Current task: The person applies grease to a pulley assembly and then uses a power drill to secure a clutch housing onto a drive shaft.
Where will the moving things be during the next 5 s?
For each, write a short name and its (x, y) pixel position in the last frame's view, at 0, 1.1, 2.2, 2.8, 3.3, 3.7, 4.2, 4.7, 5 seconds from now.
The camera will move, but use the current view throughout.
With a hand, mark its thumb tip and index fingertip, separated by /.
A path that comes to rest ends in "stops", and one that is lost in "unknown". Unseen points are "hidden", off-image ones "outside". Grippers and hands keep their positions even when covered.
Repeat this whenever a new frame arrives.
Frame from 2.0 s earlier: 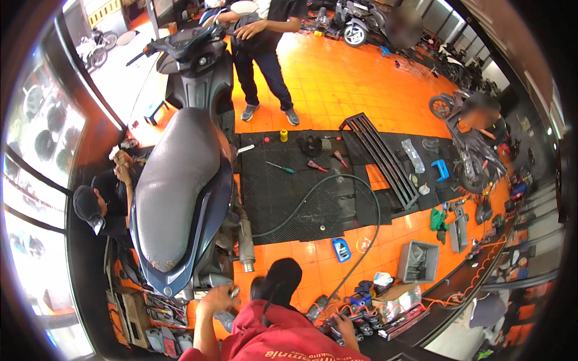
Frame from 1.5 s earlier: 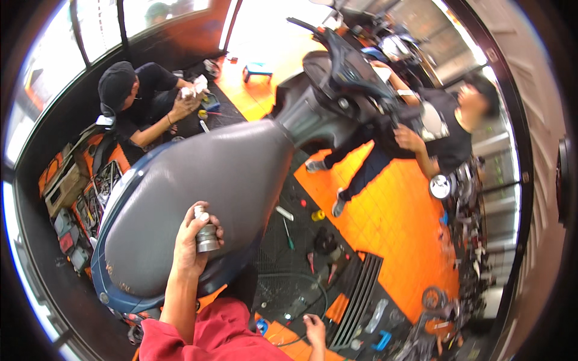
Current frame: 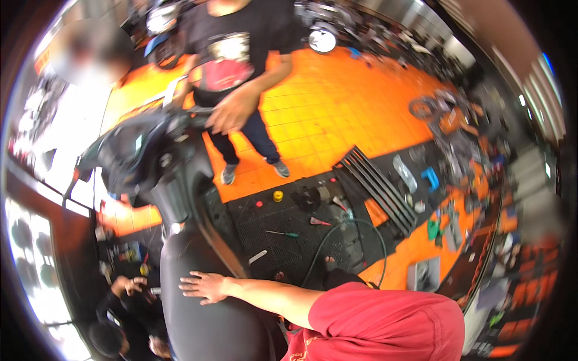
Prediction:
large steel socket: hidden (341, 232) (402, 185) (434, 171) (452, 162) (463, 157) (459, 163) (466, 158) (466, 159)
left hand: (223, 356)/(225, 352) (353, 236)/(346, 233) (406, 188)/(400, 185) (455, 200)/(449, 196) (448, 189)/(442, 185) (464, 162)/(461, 158) (460, 166)/(456, 165) (468, 160)/(465, 160) (468, 159)/(465, 162)
right hand: (203, 304)/(183, 294) (368, 295)/(365, 296) (419, 258)/(415, 258) (467, 229)/(464, 229) (458, 245)/(456, 246) (454, 225)/(451, 226) (460, 212)/(458, 213) (470, 181)/(468, 188) (471, 181)/(469, 183)

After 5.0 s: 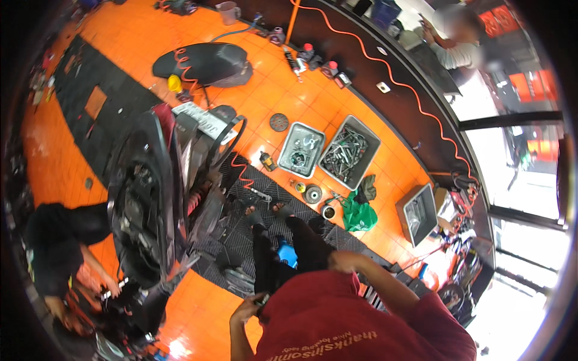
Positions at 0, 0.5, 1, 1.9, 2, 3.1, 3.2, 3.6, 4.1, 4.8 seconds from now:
large steel socket: (262, 302) (260, 225) (243, 204) (290, 243) (293, 243) (332, 223) (335, 221) (332, 206) (321, 200) (318, 198)
yellow and black cordless impact wrench: (267, 161) (267, 161) (263, 157) (317, 253) (319, 252) (349, 251) (355, 236) (346, 213) (331, 205) (329, 208)
left hand: (268, 308)/(268, 296) (264, 229)/(263, 220) (253, 212)/(246, 199) (292, 242)/(292, 239) (295, 242)/(296, 240) (329, 237)/(333, 233) (337, 228)/(341, 218) (331, 210)/(338, 201) (323, 202)/(325, 189) (321, 200)/(317, 190)
right hand: (328, 272)/(332, 270) (275, 204)/(281, 192) (259, 162)/(264, 154) (314, 258)/(313, 242) (317, 259)/(315, 243) (345, 260)/(348, 250) (351, 246)/(354, 235) (341, 223)/(345, 211) (329, 214)/(332, 206) (325, 213)/(328, 208)

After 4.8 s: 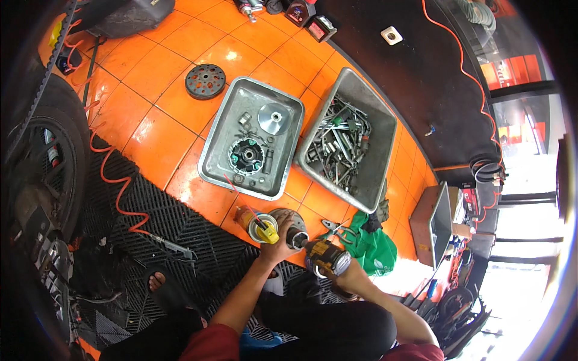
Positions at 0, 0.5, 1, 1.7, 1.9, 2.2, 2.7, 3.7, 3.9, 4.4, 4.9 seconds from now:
yellow and black cordless impact wrench: (328, 259) (327, 248) (324, 254) (323, 258) (323, 256) (319, 257) (314, 255) (313, 257) (315, 253) (313, 257) (318, 253)
right hand: (322, 272)/(325, 258) (343, 253)/(337, 239) (330, 272)/(333, 263) (333, 273)/(333, 256) (327, 273)/(328, 260) (328, 273)/(327, 254) (329, 270)/(327, 255) (327, 272)/(327, 257) (329, 269)/(330, 259) (327, 272)/(329, 260) (331, 270)/(330, 260)

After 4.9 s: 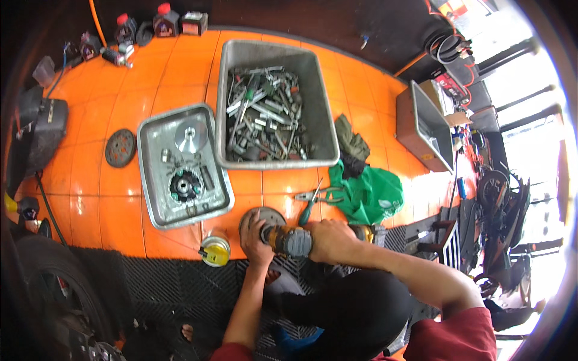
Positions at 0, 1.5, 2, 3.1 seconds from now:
large steel socket: (267, 234) (266, 236) (262, 235) (243, 173)
yellow and black cordless impact wrench: (293, 241) (296, 245) (289, 239) (291, 182)
left hand: (275, 227)/(264, 223) (275, 230)/(262, 225) (269, 228)/(259, 221) (209, 170)/(228, 160)
right hand: (316, 251)/(311, 240) (315, 255)/(309, 241) (310, 250)/(307, 237) (282, 197)/(279, 179)

